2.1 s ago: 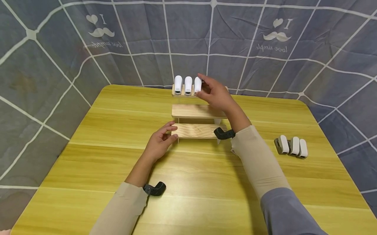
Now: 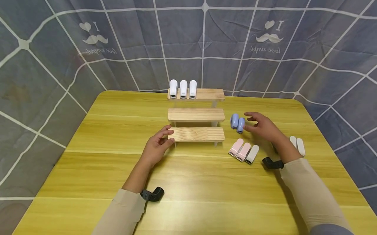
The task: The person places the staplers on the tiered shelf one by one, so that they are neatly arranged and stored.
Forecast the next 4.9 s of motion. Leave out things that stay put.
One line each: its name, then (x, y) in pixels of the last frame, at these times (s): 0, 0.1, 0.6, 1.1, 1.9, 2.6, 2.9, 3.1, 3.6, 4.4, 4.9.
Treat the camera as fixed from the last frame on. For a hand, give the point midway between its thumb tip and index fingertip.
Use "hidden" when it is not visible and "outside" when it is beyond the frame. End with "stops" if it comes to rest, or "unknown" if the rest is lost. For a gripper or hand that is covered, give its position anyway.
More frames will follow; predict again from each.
blue mini stapler: (241, 125) (241, 125) (241, 125) (241, 124) (245, 122) (244, 112) (235, 106) (228, 100) (212, 90) (203, 89) (202, 90)
right hand: (242, 121) (242, 121) (240, 125) (239, 124) (244, 121) (243, 111) (234, 103) (227, 98) (210, 89) (201, 87) (199, 88)

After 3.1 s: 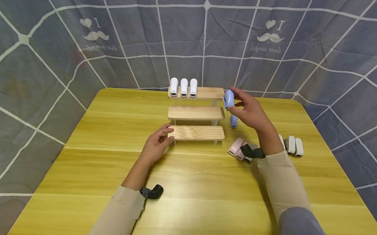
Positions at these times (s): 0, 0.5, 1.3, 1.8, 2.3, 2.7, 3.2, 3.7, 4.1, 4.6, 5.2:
blue mini stapler: (229, 99) (212, 89) (204, 88) stops
right hand: (228, 97) (210, 87) (202, 86) (200, 87) (200, 86) (199, 85) (200, 85) (201, 86) (205, 84) (225, 88) (231, 111)

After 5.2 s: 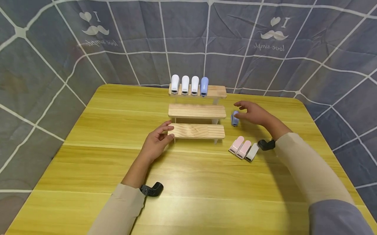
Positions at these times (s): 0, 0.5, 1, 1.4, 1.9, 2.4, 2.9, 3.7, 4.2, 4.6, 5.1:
blue mini stapler: (235, 118) (235, 118) (234, 118) (236, 117) (246, 108) (242, 98) (228, 88) (214, 84) stops
right hand: (233, 110) (234, 117) (234, 118) (236, 117) (245, 107) (241, 97) (227, 87) (213, 83) stops

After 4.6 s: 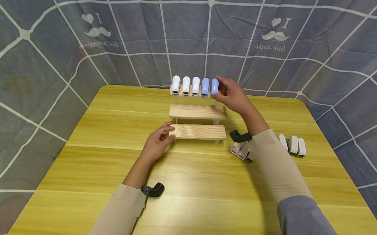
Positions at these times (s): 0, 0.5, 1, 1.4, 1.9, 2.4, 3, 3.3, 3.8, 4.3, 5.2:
pink mini stapler: (243, 153) (243, 153) (243, 153) (243, 153) (243, 153) (243, 153) (246, 150) (246, 150) (247, 150) (249, 144) (225, 126)
right hand: (212, 86) (213, 85) (234, 87) (259, 116) (252, 141) (245, 146) (244, 149) (243, 149) (243, 149) (248, 145) (222, 124)

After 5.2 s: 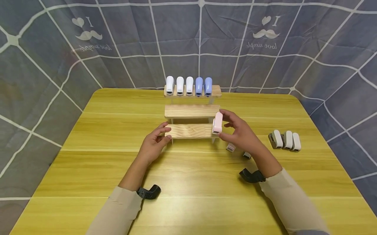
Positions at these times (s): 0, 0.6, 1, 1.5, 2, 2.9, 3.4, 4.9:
pink mini stapler: (217, 123) (190, 115) (175, 112) (170, 108) (168, 106) (167, 108) (168, 108) (172, 107)
right hand: (217, 122) (188, 114) (174, 111) (168, 107) (167, 105) (166, 108) (165, 107) (169, 106)

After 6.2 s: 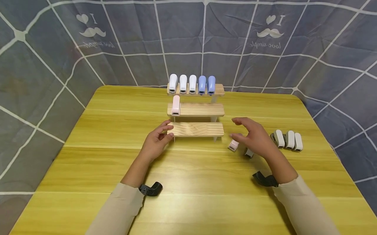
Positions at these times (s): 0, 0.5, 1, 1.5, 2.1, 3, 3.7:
pink mini stapler: (234, 144) (234, 144) (235, 142) (234, 141) (235, 138) (212, 119) (186, 109)
right hand: (230, 127) (237, 138) (235, 140) (232, 141) (234, 138) (210, 117) (183, 108)

